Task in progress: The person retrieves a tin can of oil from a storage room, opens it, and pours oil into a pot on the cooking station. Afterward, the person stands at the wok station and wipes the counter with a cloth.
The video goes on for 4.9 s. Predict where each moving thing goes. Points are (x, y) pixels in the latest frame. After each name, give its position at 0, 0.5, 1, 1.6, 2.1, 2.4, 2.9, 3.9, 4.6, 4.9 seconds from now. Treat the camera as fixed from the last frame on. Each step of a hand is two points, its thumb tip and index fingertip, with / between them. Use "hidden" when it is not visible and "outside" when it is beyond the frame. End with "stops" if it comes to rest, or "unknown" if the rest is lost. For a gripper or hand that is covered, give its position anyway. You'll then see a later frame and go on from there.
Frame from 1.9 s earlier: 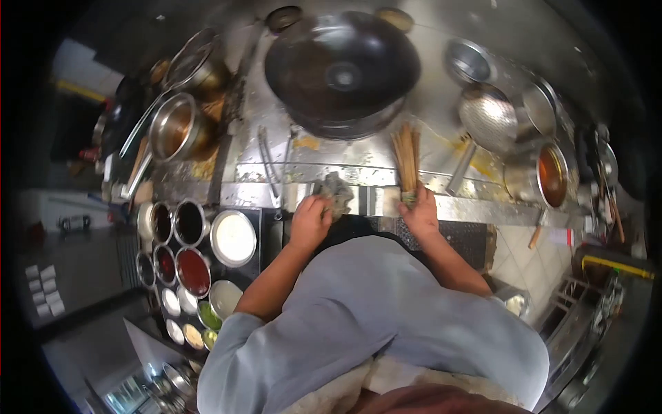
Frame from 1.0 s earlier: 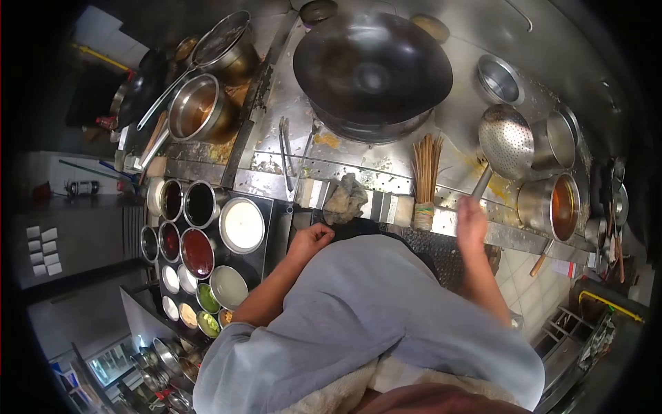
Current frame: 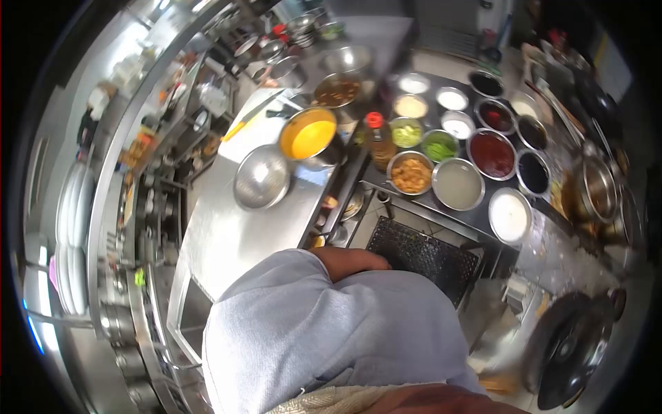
left hand: (389, 278)/(389, 277) (383, 250)/(380, 248) (421, 273)/(418, 268) (417, 283)/(416, 278) (423, 286)/(423, 280) (462, 314)/(464, 311) (617, 192)/(621, 184) (616, 242)/(611, 241) (569, 272)/(571, 272) (555, 266)/(556, 267)
right hand: (441, 312)/(442, 310) (424, 331)/(424, 330) (439, 372)/(440, 369) (450, 347)/(451, 353) (450, 349)/(448, 354) (440, 348)/(441, 352) (378, 373)/(379, 375) (610, 269)/(605, 265) (611, 332)/(610, 335) unknown

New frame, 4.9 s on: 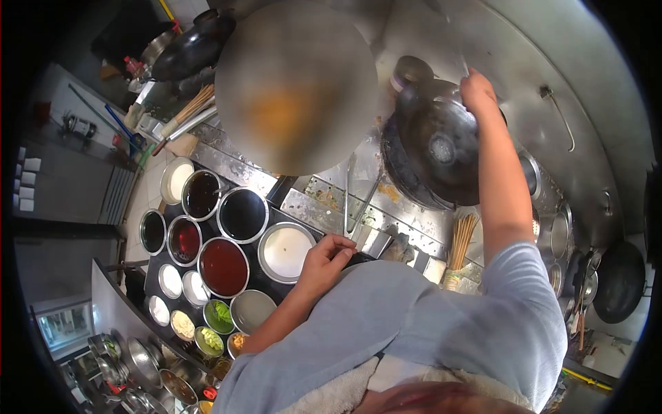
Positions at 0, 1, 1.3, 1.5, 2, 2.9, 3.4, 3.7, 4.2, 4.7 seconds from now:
wire mesh strainer: (447, 23) outside (317, 40) stops
gray cleaning cloth: (398, 250) (398, 250) (398, 250) (398, 250) (398, 250) (413, 262) (408, 266) (420, 277) (409, 264) (411, 263)
left hand: (348, 251)/(350, 245) (338, 263)/(340, 257) (336, 267)/(338, 261) (347, 267)/(351, 261) (397, 255)/(391, 242) (414, 270)/(409, 258) (413, 273)/(405, 264) (427, 278)/(423, 263) (416, 266)/(414, 254) (402, 275)/(414, 256)
right hand: (466, 85)/(465, 78) (391, 68)/(389, 77) (334, 93)/(326, 104) (338, 136)/(338, 138) (461, 290)/(456, 286) (490, 311)/(490, 302) (473, 295)/(471, 285) (441, 289)/(441, 274) (444, 281)/(451, 271) (444, 280)/(463, 274)

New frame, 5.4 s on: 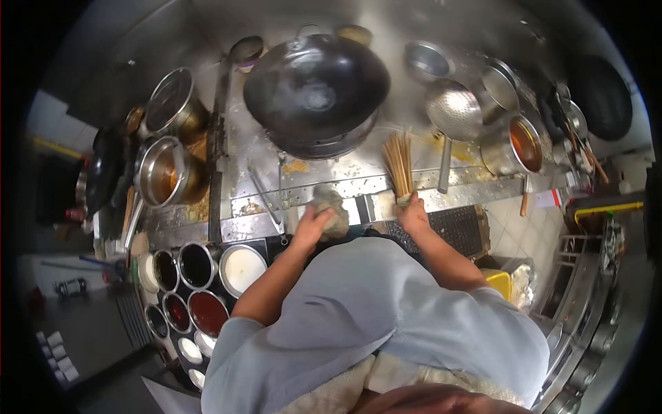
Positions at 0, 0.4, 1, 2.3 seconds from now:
gray cleaning cloth: (330, 210) (341, 212) (344, 202) (340, 199)
steel swivel faucet spout: outside outside outside (372, 2)
left hand: (331, 211)/(327, 204) (341, 219)/(326, 203) (356, 224)/(348, 219) (353, 219)/(344, 217)
right hand: (398, 206)/(415, 193) (411, 192)/(416, 173) (453, 5)/(457, 6) outside/(379, 6)

